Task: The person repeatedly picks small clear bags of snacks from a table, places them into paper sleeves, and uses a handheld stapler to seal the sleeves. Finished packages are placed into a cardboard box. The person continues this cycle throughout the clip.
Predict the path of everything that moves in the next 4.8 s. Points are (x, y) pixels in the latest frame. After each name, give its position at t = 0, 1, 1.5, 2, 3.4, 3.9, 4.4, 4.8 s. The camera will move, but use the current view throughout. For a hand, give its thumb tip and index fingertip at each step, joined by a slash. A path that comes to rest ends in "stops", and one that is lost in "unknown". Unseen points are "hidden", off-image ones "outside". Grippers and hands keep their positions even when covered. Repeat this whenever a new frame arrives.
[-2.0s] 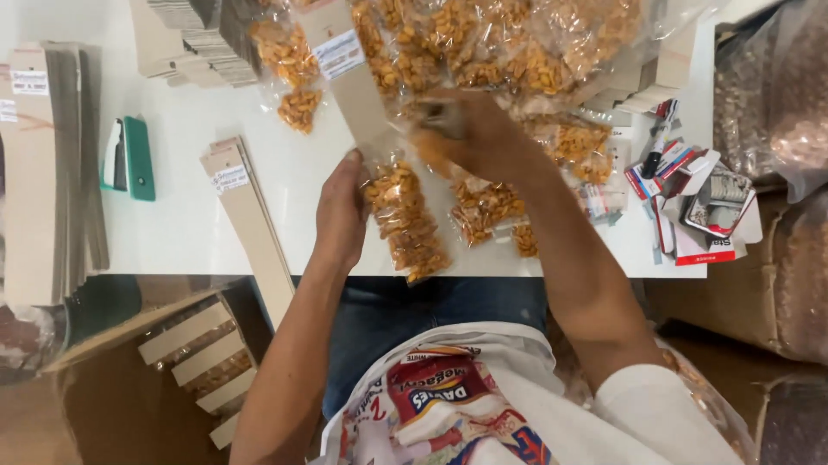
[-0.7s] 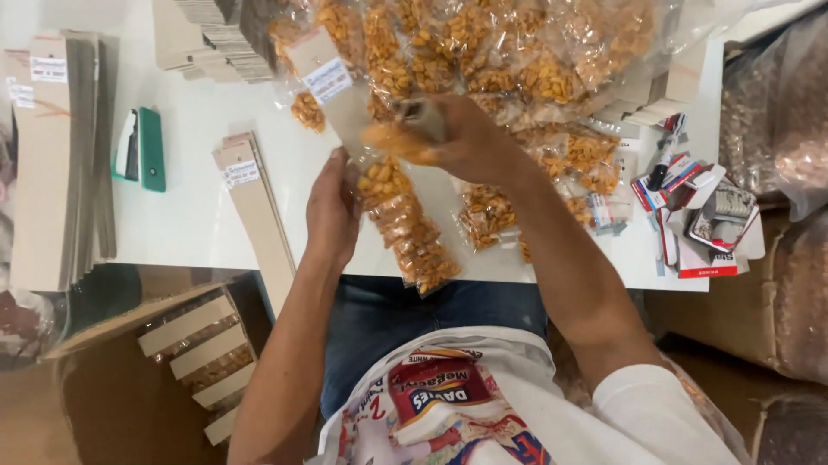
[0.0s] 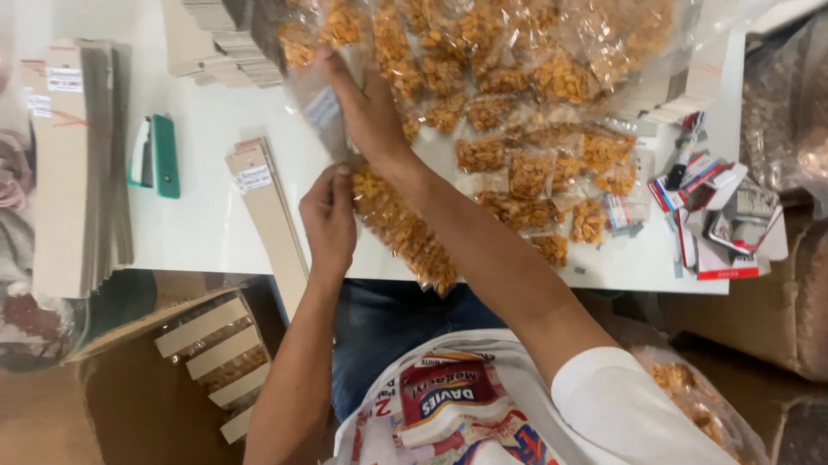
beige handheld stapler: (352, 67) (296, 86) (365, 184) (381, 190) hidden hidden (763, 286) (702, 298)
cardboard strip with snack bags: (362, 178) (334, 199) (150, 364) (232, 347) hidden hidden hidden hidden
large clear plastic bag: (621, 52) (621, 52) (621, 52) (621, 52) outside (728, 55) outside (816, 144)
small clear snack bag: (375, 196) (364, 225) hidden hidden hidden hidden hidden hidden
small clear snack bag: (366, 181) (355, 206) hidden hidden hidden hidden hidden hidden
left hand: (340, 168)/(360, 187) (321, 176)/(346, 178) (148, 370)/(175, 371) (258, 343)/(257, 336) (460, 230)/(449, 199) (458, 235)/(450, 202) (459, 232)/(451, 199) (463, 233)/(457, 201)
right hand: (325, 55)/(338, 107) (287, 69)/(290, 104) (335, 145)/(342, 167) (357, 159)/(361, 171) outside unknown

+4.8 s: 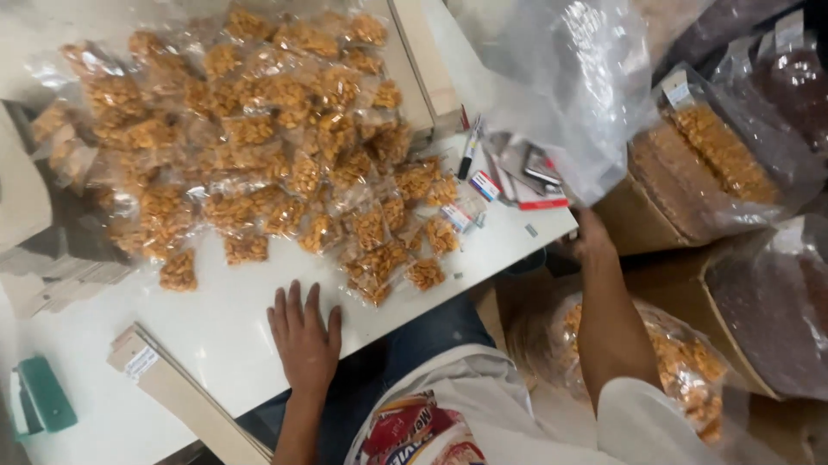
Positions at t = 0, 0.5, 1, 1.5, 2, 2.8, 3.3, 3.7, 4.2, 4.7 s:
beige handheld stapler: (573, 240) (583, 225) (607, 211) (614, 261) (540, 284) (653, 267) (553, 217) (333, 166) (276, 93) (196, 254)
labelled cardboard strip: (192, 407) (192, 407) (192, 407) (192, 407) (192, 407) (192, 407) (192, 407) (184, 421) (215, 389) (209, 395)
large clear plastic bag: (569, 90) (540, 96) (547, 80) (578, 133) (579, 155) (585, 199) (583, 220) stops
red and white stapler packaging: (537, 178) (537, 178) (538, 182) (524, 187) (528, 196) (526, 191) (517, 195) stops
left hand: (335, 311)/(315, 288) (401, 280)/(399, 261) (518, 235)/(519, 195) (509, 244)/(508, 206) (500, 252)/(500, 218) (504, 253)/(504, 212) (360, 351)/(343, 314) (251, 445)/(198, 449) (261, 432)/(220, 427) (243, 438)/(247, 454)
right hand: (566, 197)/(565, 208) (575, 197)/(584, 192) (599, 188)/(604, 194) (616, 241)/(611, 246) (530, 279)/(557, 263) (645, 273)/(662, 275) (524, 217)/(532, 197) (328, 169)/(320, 141) (265, 121)/(278, 118) (194, 253)/(186, 252)

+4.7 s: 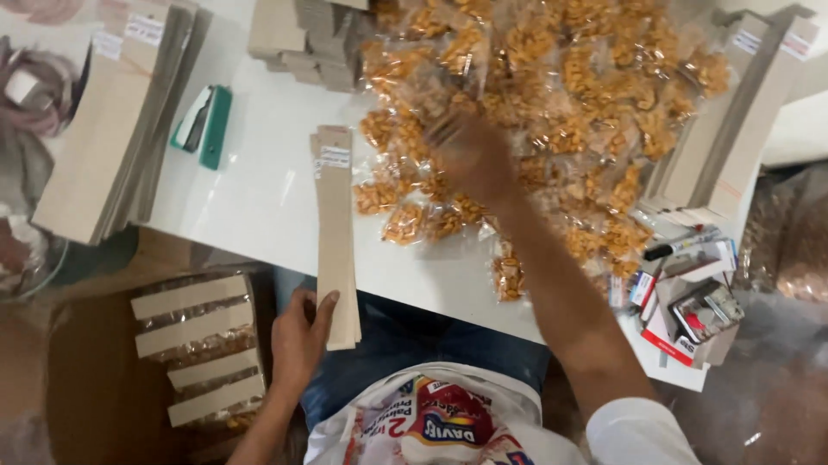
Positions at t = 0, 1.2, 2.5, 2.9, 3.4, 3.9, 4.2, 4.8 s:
beige handheld stapler: (445, 132) (400, 193) (433, 232) (418, 194) (399, 182) (417, 142) (428, 168) (449, 211)
labelled cardboard strip: (336, 239) (304, 131) (274, 111) (341, 110) (356, 114) (359, 119) (393, 125) (362, 109)
small clear snack bag: hidden (383, 237) (351, 243) (374, 242) hidden hidden hidden hidden
small clear snack bag: hidden hidden (407, 224) (385, 241) (375, 233) (380, 230) (400, 248) (392, 246)
left hand: (336, 296)/(321, 307) (372, 238)/(374, 200) (337, 230)/(339, 216) (357, 198)/(367, 203) (368, 202)/(381, 214) (366, 205)/(367, 233) (390, 232)/(401, 238) (381, 211)/(390, 209)
right hand: (447, 130)/(439, 122) (368, 214)/(378, 196) (436, 232)/(419, 204) (384, 216)/(389, 200) (375, 191)/(381, 173) (383, 139)/(383, 162) (407, 162)/(394, 148) (430, 232)/(432, 222)

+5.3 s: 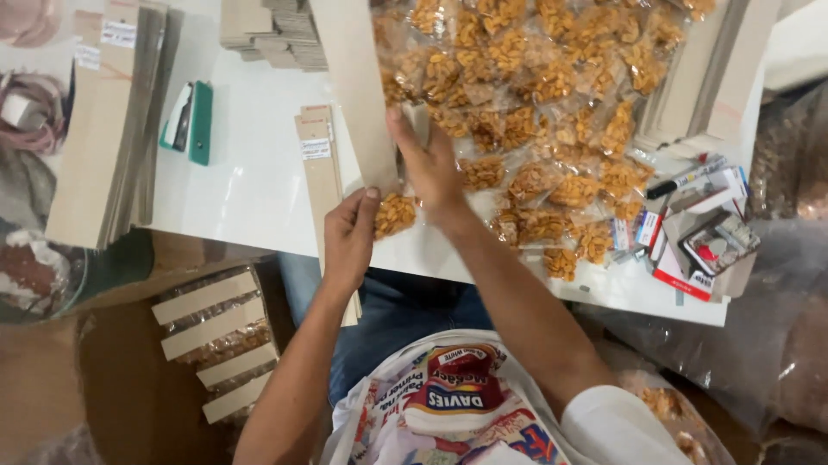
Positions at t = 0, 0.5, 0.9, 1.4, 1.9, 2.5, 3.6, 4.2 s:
beige handheld stapler: (414, 125) (484, 201) (425, 170) (404, 110) (417, 73) (399, 140) (502, 75) (412, 130)
labelled cardboard strip: (354, 78) (322, 100) (362, 91) (358, 84) (284, 90) (318, 95) (358, 105) (362, 102)
small clear snack bag: hidden (510, 230) (400, 215) (386, 208) (361, 197) hidden hidden hidden
small clear snack bag: hidden hidden hidden hidden hidden (373, 192) (402, 207) hidden
left hand: (372, 191)/(390, 209) (369, 197)/(358, 191) (371, 178)/(381, 177) (373, 183)/(378, 217) (331, 173)/(341, 164) (336, 166)/(343, 165) (379, 178)/(383, 172) (383, 171)/(402, 182)
right hand: (386, 122)/(380, 129) (497, 208)/(493, 190) (406, 183)/(412, 163) (379, 98)/(375, 117) (416, 79)/(422, 42) (383, 153)/(383, 138) (491, 97)/(497, 80) (385, 145)/(402, 121)

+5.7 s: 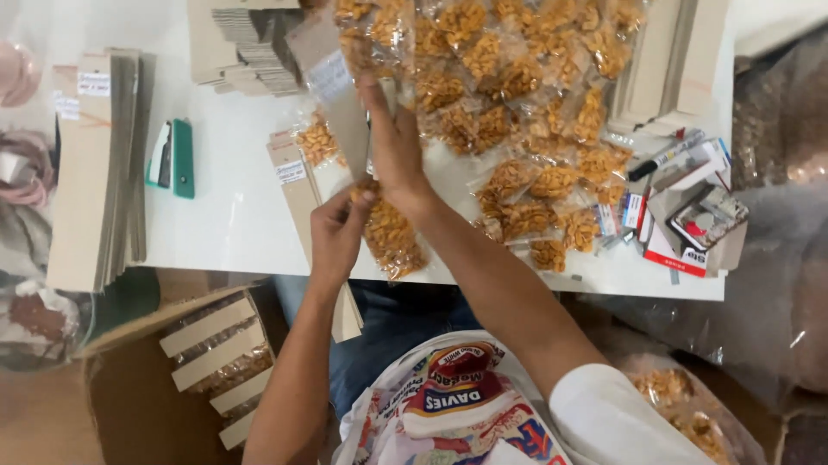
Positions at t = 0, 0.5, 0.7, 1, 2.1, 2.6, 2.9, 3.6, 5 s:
beige handheld stapler: (386, 97) (446, 109) (399, 134) (375, 126) (373, 118) (373, 76) (457, 64) (380, 97) (407, 214)
labelled cardboard strip: (352, 136) (330, 156) (345, 144) (341, 157) (346, 157) (374, 172) (354, 168) (361, 173) (235, 400)
small clear snack bag: hidden hidden (379, 183) (367, 197) (373, 205) hidden hidden hidden hidden
small clear snack bag: hidden hidden hidden hidden (360, 180) (382, 193) (365, 181) (369, 189) hidden
left hand: (366, 191)/(372, 181) (330, 182)/(328, 176) (325, 172)/(345, 162) (339, 176)/(359, 187) (317, 152)/(344, 147) (365, 177)/(369, 193) (331, 163)/(339, 163) (324, 149)/(345, 166) (202, 397)/(207, 388)
right hand: (358, 83)/(347, 109) (436, 124)/(439, 109) (385, 156)/(394, 148) (354, 144)/(366, 136) (363, 135)/(370, 121) (362, 62)/(336, 83) (435, 82)/(453, 92) (348, 112)/(360, 118) (389, 208)/(399, 202)

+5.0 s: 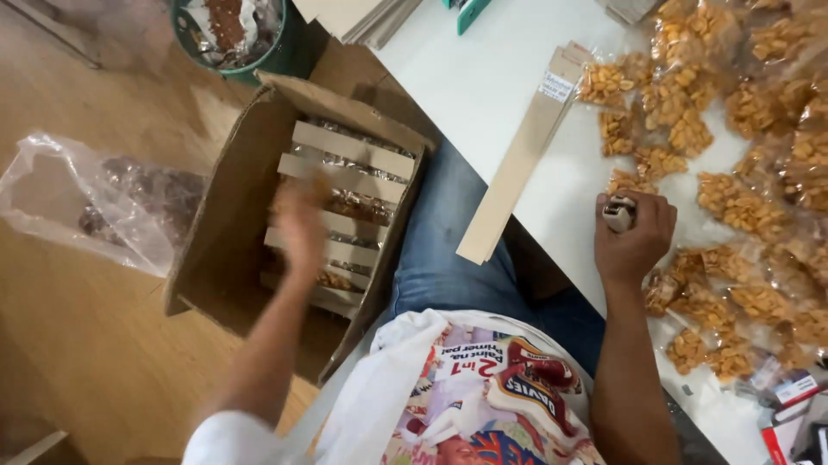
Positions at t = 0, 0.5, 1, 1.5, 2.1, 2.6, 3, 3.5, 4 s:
beige handheld stapler: (618, 214) (619, 217) outside outside outside (666, 103) outside (601, 284) (612, 259)
labelled cardboard strip: (523, 155) (523, 155) (523, 155) (523, 155) (523, 155) (523, 155) (523, 155) (502, 191) (505, 187)
left hand: (315, 198)/(324, 195) (376, 227)/(380, 205) (565, 162)/(554, 112) (574, 152)/(558, 106) (566, 154)/(561, 105) (551, 152)/(550, 104) (507, 213)/(503, 166) (487, 240)/(478, 211) (476, 239)/(458, 236)
right hand: (607, 195)/(622, 198) (613, 222)/(627, 200) outside outside outside (651, 115)/(703, 83) (800, 155)/outside (615, 279)/(623, 260) (643, 245)/(635, 240)

